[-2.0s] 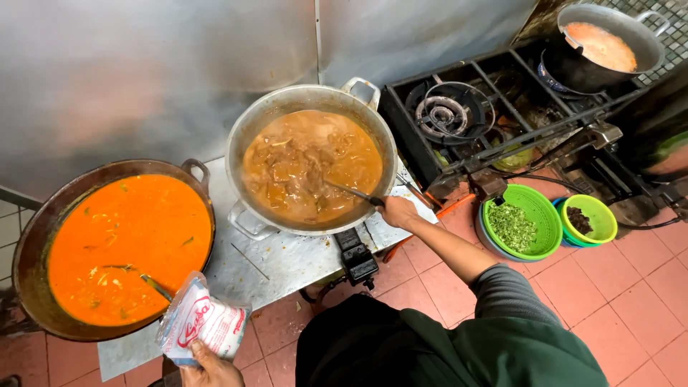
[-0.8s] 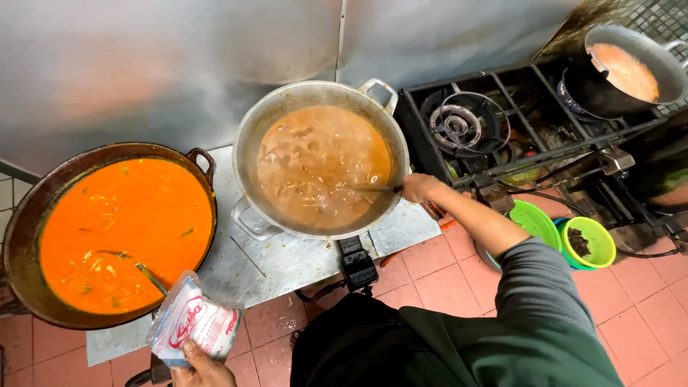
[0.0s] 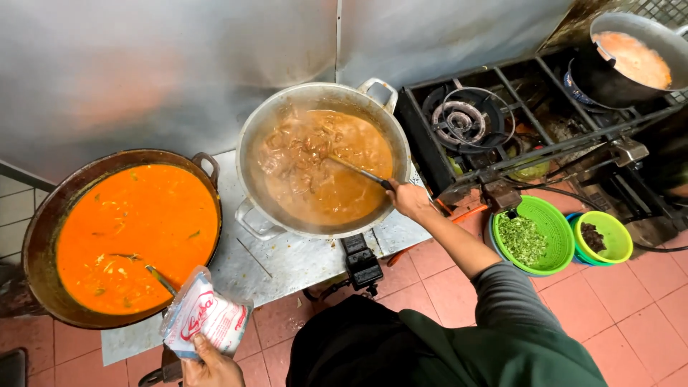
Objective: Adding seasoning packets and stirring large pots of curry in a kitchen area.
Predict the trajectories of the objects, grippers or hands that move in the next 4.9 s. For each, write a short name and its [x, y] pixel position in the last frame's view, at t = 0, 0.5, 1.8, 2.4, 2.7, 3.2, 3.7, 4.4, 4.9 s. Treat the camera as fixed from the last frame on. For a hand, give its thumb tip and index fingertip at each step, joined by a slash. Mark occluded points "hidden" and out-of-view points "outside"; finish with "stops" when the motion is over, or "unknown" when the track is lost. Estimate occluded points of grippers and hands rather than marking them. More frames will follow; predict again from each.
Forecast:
long metal spatula with dark handle: [360, 172] [391, 144] [378, 154] [419, 172] [400, 169] [367, 167] [387, 168] [405, 142] [400, 182]
white and red Sasa seasoning packet: [206, 317] [209, 306] [198, 314] [207, 296] [212, 289] [220, 292] [207, 314] [197, 321] [182, 332]
left hand: [196, 334]/[192, 324] [201, 324]/[201, 319] [189, 333]/[189, 319] [197, 312]/[194, 299] [204, 307]/[205, 297] [213, 309]/[209, 298] [199, 332]/[199, 323] [188, 342]/[185, 326] [172, 350]/[171, 340]
right hand: [388, 192]/[389, 180] [436, 173]/[425, 154] [424, 164]/[407, 143] [451, 180]/[451, 172] [431, 181]/[431, 173] [398, 182]/[394, 168] [415, 186]/[417, 182] [432, 175]/[448, 173] [422, 210]/[434, 206]

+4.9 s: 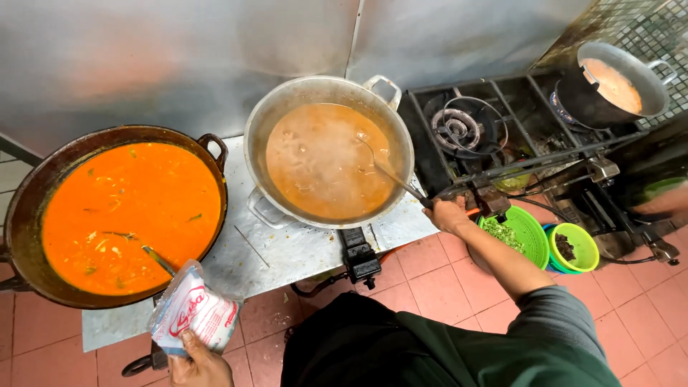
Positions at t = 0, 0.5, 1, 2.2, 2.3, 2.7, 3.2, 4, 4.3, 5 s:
long metal spatula with dark handle: [400, 182] [410, 150] [387, 213] [375, 179] [376, 179] [379, 178] [391, 196] stops
white and red Sasa seasoning packet: [195, 313] [181, 314] [156, 323] [236, 360] [243, 358] [265, 355] [279, 372] outside outside outside
left hand: [185, 330]/[181, 320] [170, 333]/[168, 322] [144, 343]/[144, 332] [232, 382]/[227, 373] [241, 377]/[238, 368] [263, 376]/[258, 367] outside outside outside outside
right hand: [425, 208]/[435, 206] [437, 185]/[452, 183] [398, 229]/[411, 235] [398, 206]/[408, 209] [404, 208]/[415, 206] [417, 200]/[422, 193] [366, 290]/[366, 288] [373, 289]/[380, 290] [245, 354]/[247, 355] [213, 344]/[214, 351]

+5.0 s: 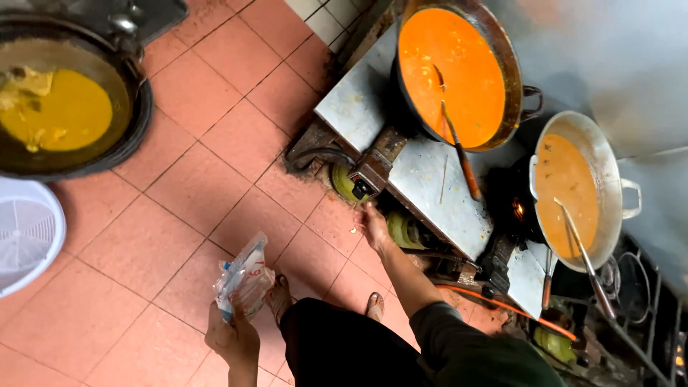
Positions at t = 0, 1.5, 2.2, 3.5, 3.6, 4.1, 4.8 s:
long metal spatula with dark handle: [583, 253] [583, 253] [593, 250] [637, 191] [626, 178] [602, 162] [677, 253]
white and red Sasa seasoning packet: [243, 279] [511, 280] [535, 266] [560, 246] [562, 250] [557, 260] [531, 244]
left hand: [235, 296]/[235, 295] [512, 288]/[500, 280] [535, 270]/[524, 263] [563, 252]/[550, 242] [565, 257]/[552, 247] [560, 269]/[548, 258] [533, 249]/[520, 244]
right hand: [370, 203]/[360, 206] [456, 299]/[451, 302] [601, 299]/[608, 295] [662, 230]/[670, 220] [655, 218]/[663, 206] [649, 196]/[650, 180] outside

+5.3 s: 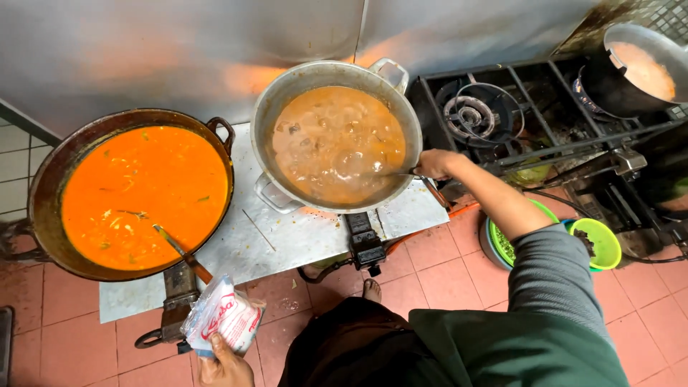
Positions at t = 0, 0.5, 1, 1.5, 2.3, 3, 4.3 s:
long metal spatula with dark handle: [398, 174] [357, 160] [364, 127] [416, 110] [363, 122] [416, 111] [355, 141]
white and red Sasa seasoning packet: [224, 318] [227, 305] [233, 307] [257, 283] [286, 261] [266, 287] [280, 275]
left hand: [215, 333]/[212, 321] [219, 320]/[216, 312] [223, 322]/[218, 309] [248, 297]/[245, 284] [281, 273]/[276, 267] [260, 303]/[255, 294] [273, 289]/[270, 284]
right hand: [415, 173]/[426, 176] [373, 174]/[379, 171] [398, 132]/[399, 124] [439, 109]/[442, 107] [400, 122]/[394, 113] [438, 101]/[440, 98] [400, 153]/[388, 141]

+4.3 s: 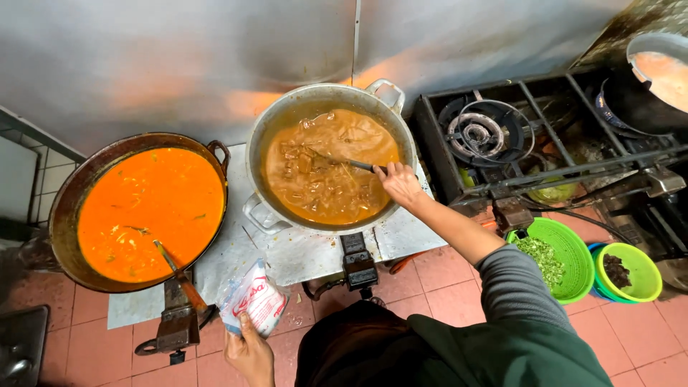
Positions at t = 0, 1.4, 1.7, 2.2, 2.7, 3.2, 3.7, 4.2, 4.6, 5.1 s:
long metal spatula with dark handle: [350, 163] [356, 197] [360, 207] [360, 207] hidden hidden hidden hidden hidden hidden
white and red Sasa seasoning packet: [253, 301] [286, 294] [390, 300] outside outside outside outside outside outside outside
left hand: [243, 315]/[243, 309] [271, 300]/[274, 297] [372, 303]/[371, 301] [594, 386]/[583, 380] [582, 329]/[595, 331] outside outside outside outside outside
right hand: [391, 178]/[378, 165] [394, 239]/[387, 220] [428, 295]/[432, 253] outside/[622, 385] outside outside outside outside outside outside

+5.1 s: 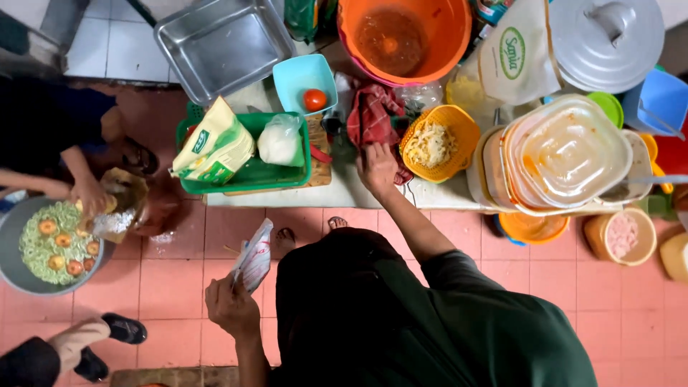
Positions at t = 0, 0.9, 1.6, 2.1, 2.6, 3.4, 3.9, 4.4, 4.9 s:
white and red Sasa seasoning packet: [254, 258] [206, 228] [231, 188] [275, 173] [288, 151] hidden hidden hidden hidden
dark red checked cloth: [374, 124] [375, 181] [390, 177] [390, 177] [390, 177] [390, 177] hidden hidden hidden
clear plastic bag of white granules: [281, 141] [281, 141] [281, 141] [274, 142] [308, 121] [588, 361] outside outside outside
left hand: [236, 277]/[232, 274] [185, 229]/[180, 227] [203, 191]/[205, 184] [261, 177]/[266, 172] [285, 154]/[277, 144] [557, 340]/[557, 329] outside outside outside
right hand: [361, 155]/[365, 149] [357, 198]/[358, 185] [352, 168]/[348, 139] [294, 126]/[288, 123] [349, 126]/[341, 118] outside/[681, 356] outside outside outside

